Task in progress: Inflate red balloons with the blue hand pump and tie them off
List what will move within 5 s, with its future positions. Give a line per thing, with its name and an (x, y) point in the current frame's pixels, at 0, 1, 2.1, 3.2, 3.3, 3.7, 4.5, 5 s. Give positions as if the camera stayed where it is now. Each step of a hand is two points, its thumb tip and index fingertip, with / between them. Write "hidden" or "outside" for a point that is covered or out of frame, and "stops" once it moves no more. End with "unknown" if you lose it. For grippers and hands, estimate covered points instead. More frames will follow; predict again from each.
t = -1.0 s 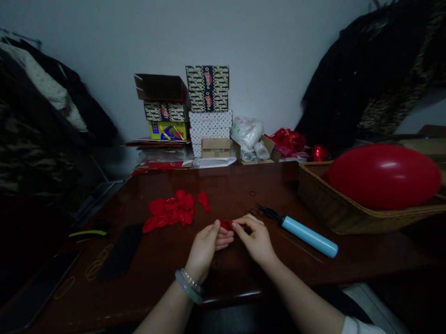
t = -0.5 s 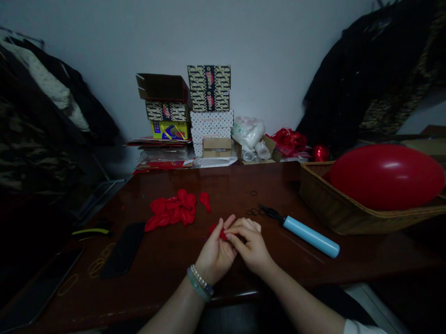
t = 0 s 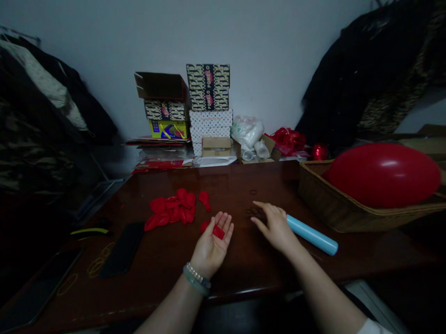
red balloon: (213, 230) (193, 222) (193, 221) (193, 208) (191, 211) (186, 217) (156, 212) (167, 210)
blue hand pump: (301, 230) (274, 210) (241, 234) (232, 239) (233, 240) (239, 244) (242, 239) (241, 239)
left hand: (215, 219)/(219, 214) (191, 212)/(197, 203) (198, 211)/(202, 204) (207, 190)/(210, 204) (201, 195)/(206, 209) (198, 207)/(203, 219) (174, 201)/(176, 215) (188, 205)/(192, 213)
right hand: (255, 221)/(255, 206) (270, 217)/(268, 200) (238, 240)/(234, 220) (226, 251)/(227, 228) (226, 254)/(228, 227) (232, 252)/(234, 229) (244, 246)/(243, 227) (241, 245)/(241, 227)

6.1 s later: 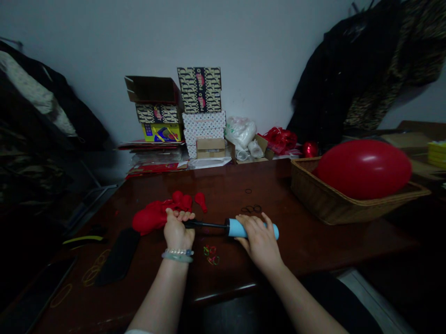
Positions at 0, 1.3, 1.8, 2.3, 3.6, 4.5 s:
red balloon: (148, 220) (169, 221) (168, 223) (155, 227) (169, 227) (152, 225)
left hand: (169, 207)/(175, 215) (191, 213)/(198, 219) (193, 212)/(197, 225) (177, 211)/(182, 221) (191, 214)/(197, 225) (175, 211)/(179, 220)

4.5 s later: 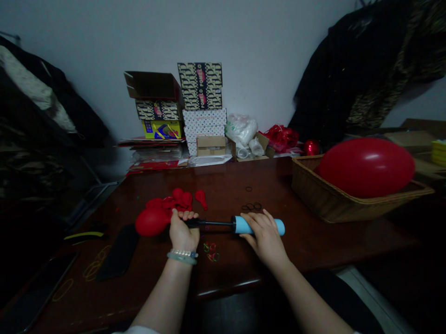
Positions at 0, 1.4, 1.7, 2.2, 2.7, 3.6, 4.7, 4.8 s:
red balloon: (152, 222) (147, 224) (157, 224) (159, 224) (141, 224) (154, 223) (163, 224) (166, 227)
blue hand pump: (240, 225) (237, 224) (237, 227) (230, 229) (235, 226) (230, 227) (235, 229) (235, 230)
left hand: (176, 208)/(179, 216) (177, 208)/(177, 218) (186, 209)/(187, 220) (190, 210)/(192, 221) (176, 207)/(174, 216) (187, 209)/(187, 218) (196, 212)/(197, 223) (197, 213)/(199, 224)
right hand: (243, 231)/(241, 214) (241, 230)/(239, 214) (239, 232)/(237, 217) (232, 234)/(231, 218) (238, 231)/(237, 215) (232, 234)/(232, 217) (236, 235)/(234, 220) (235, 235)/(234, 221)

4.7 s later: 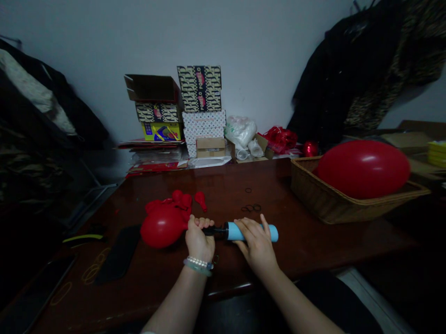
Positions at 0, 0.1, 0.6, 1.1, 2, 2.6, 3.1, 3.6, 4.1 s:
red balloon: (162, 226) (165, 229) (149, 229) (131, 230) (164, 230) (132, 229) (154, 227) (143, 225) (134, 231)
blue hand pump: (234, 231) (234, 232) (232, 227) (239, 222) (232, 231) (237, 225) (234, 229) (230, 227) (239, 223)
left hand: (195, 214)/(197, 225) (197, 215)/(198, 226) (184, 211)/(184, 219) (170, 210)/(168, 218) (194, 214)/(196, 225) (173, 210)/(171, 218) (190, 211)/(191, 223) (185, 210)/(184, 220) (175, 210)/(171, 219)
right hand: (235, 236)/(234, 222) (235, 237)/(233, 222) (236, 234)/(234, 217) (244, 230)/(242, 212) (234, 236)/(232, 221) (241, 232)/(239, 215) (235, 236)/(235, 219) (233, 236)/(233, 217) (243, 230)/(242, 214)

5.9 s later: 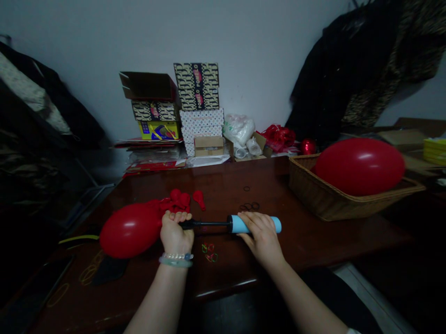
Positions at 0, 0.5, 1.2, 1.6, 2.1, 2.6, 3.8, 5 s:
red balloon: (130, 231) (149, 228) (127, 231) (122, 233) (146, 230) (140, 233) (150, 234) (134, 240)
left hand: (174, 210)/(172, 219) (189, 210)/(189, 222) (173, 209)/(171, 218) (169, 209)/(167, 218) (188, 211)/(187, 223) (182, 210)/(182, 221) (188, 212)/(188, 223) (165, 211)/(171, 221)

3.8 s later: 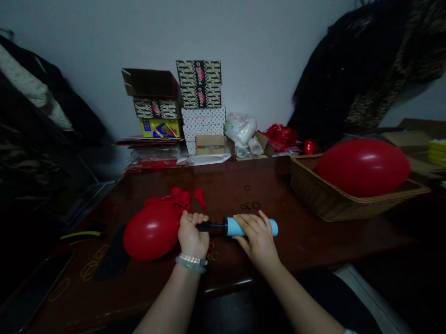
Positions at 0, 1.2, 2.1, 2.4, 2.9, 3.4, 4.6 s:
red balloon: (152, 231) (136, 237) (128, 226) (122, 232) (138, 230) (149, 232) (149, 228)
left hand: (190, 210)/(189, 222) (167, 209)/(172, 219) (174, 206)/(180, 219) (162, 206)/(166, 219) (178, 208)/(182, 223) (183, 209)/(191, 225) (186, 208)/(193, 224)
right hand: (234, 234)/(233, 217) (243, 228)/(241, 212) (234, 232)/(234, 213) (242, 228)/(241, 210) (236, 234)/(235, 216) (231, 237)/(231, 218) (237, 234)/(235, 219)

